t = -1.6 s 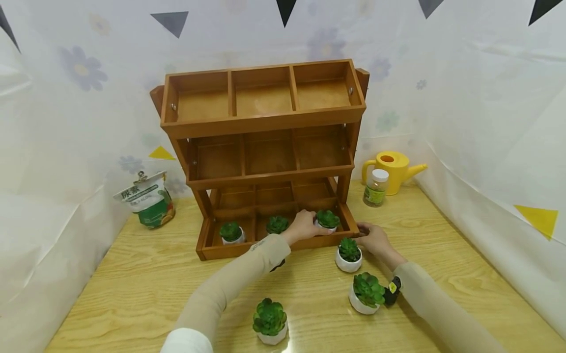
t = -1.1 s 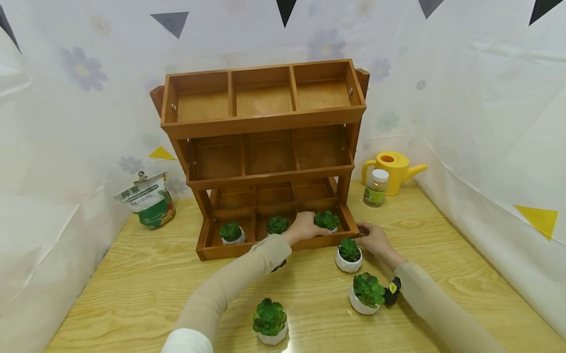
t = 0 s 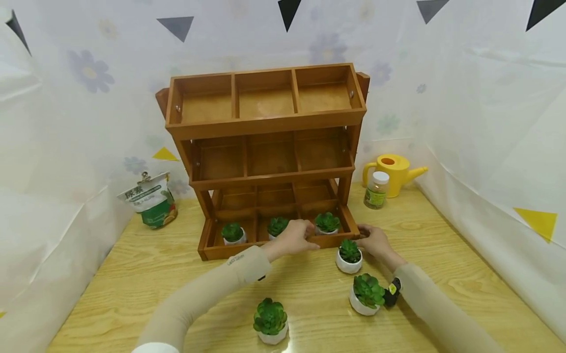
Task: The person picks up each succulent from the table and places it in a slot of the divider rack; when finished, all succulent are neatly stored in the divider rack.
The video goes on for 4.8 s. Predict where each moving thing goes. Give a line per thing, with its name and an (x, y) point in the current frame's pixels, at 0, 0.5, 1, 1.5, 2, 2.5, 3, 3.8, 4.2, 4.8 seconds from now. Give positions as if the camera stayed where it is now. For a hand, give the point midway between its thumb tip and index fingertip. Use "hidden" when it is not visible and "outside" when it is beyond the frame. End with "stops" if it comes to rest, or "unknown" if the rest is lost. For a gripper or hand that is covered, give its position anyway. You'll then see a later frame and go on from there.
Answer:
leafy green succulent in white pot: (272, 322) (272, 322) (272, 322) (272, 322) (271, 321) (271, 322) (270, 321) (266, 310) (254, 273) (232, 209)
left hand: (320, 238) (300, 264) (268, 285) (270, 304) (273, 315) (274, 320) (274, 322) (271, 311) (259, 274) (236, 210)

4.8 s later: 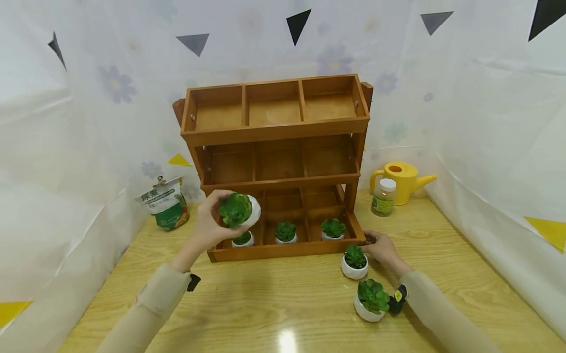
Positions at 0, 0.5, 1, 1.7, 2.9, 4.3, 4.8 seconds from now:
leafy green succulent in white pot: (240, 211) (232, 183) (228, 169) (225, 167) (228, 168) stops
left hand: (243, 212) (237, 183) (232, 167) (229, 167) (232, 171) (234, 165) (267, 180)

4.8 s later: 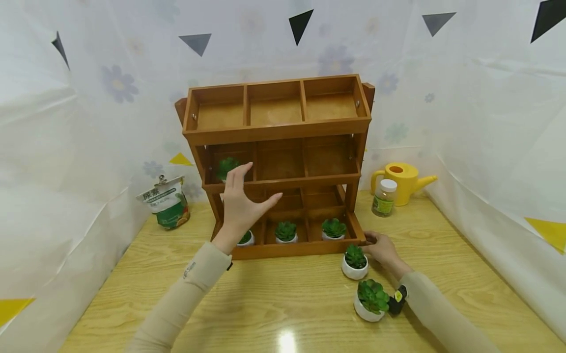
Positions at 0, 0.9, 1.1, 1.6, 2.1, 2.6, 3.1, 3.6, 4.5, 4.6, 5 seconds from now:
leafy green succulent in white pot: (371, 299) (371, 299) (371, 299) (372, 300) (372, 300) (371, 299) (369, 298) (360, 282) (301, 188) (297, 181) (283, 165)
left hand: (269, 179) (360, 283) (369, 292) (381, 300) (377, 299) (376, 299) (374, 299) (364, 285) (306, 188) (303, 182) (288, 164)

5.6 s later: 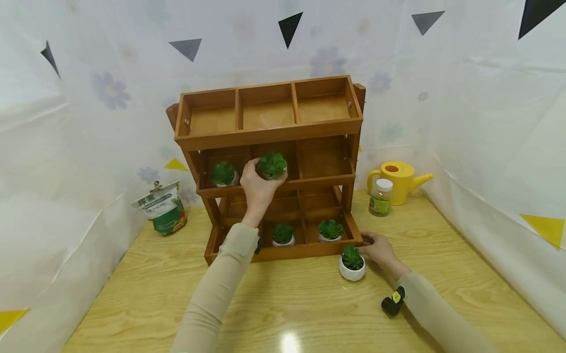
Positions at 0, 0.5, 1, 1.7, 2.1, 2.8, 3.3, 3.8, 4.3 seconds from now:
left hand: (278, 166) (278, 167) (280, 168) (279, 168) (280, 168) (279, 168) (282, 168) (277, 163) (316, 193)

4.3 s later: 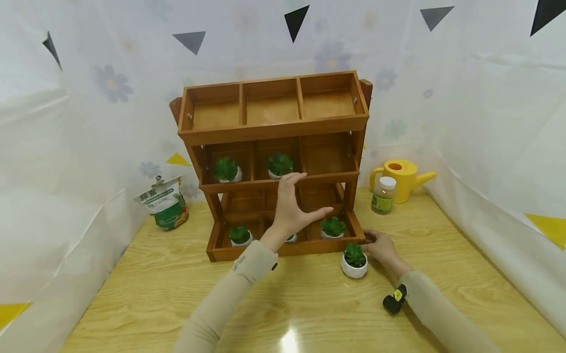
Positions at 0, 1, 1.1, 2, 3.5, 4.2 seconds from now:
small dark succulent in white pot: (355, 261) (355, 261) (355, 261) (354, 260) (350, 239) (340, 191)
left hand: (321, 191) (358, 253) (359, 253) (361, 261) (357, 242) (346, 190)

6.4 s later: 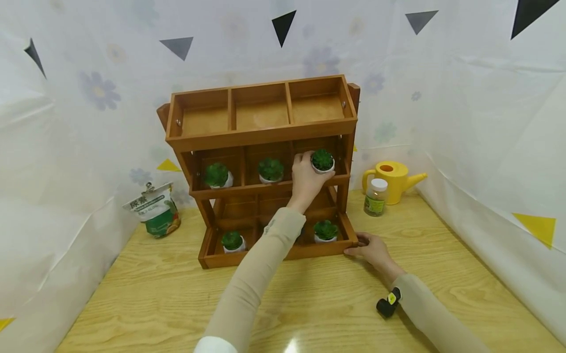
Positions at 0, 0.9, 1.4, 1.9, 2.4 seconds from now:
left hand: (328, 162) (326, 163) (326, 163) (325, 164) (321, 191)

